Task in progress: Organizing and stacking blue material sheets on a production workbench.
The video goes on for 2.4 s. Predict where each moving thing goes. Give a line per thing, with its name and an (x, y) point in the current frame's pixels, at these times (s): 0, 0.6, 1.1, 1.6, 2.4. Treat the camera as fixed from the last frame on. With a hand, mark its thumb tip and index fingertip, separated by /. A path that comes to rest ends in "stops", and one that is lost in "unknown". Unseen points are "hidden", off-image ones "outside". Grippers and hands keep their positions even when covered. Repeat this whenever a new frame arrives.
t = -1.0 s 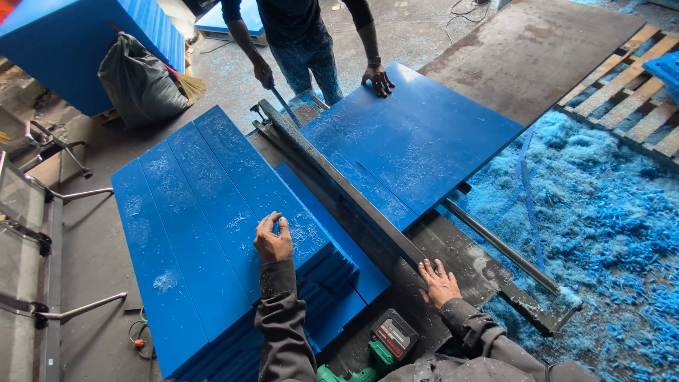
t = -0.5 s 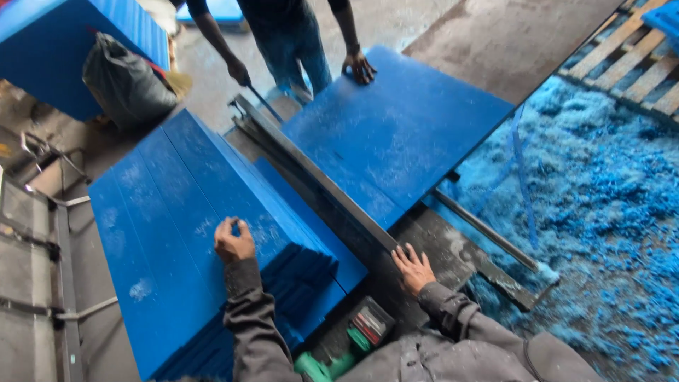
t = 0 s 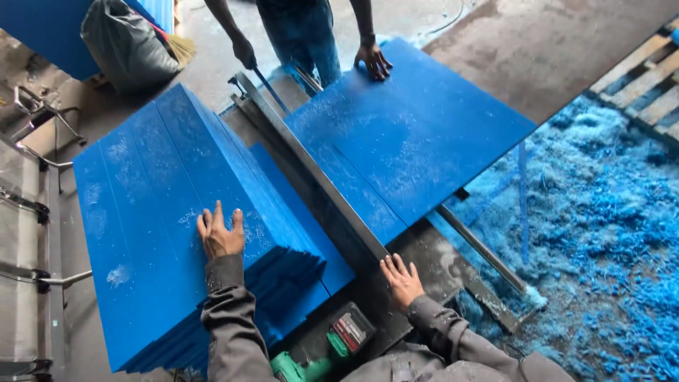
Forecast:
large blue plastic sheet: (403, 136) (403, 136) (403, 136) (427, 157) (457, 190)
right hand: (389, 292)/(382, 263) (387, 288)/(382, 264) (388, 289)/(385, 264) (390, 277)/(381, 264) (428, 275)/(413, 259)

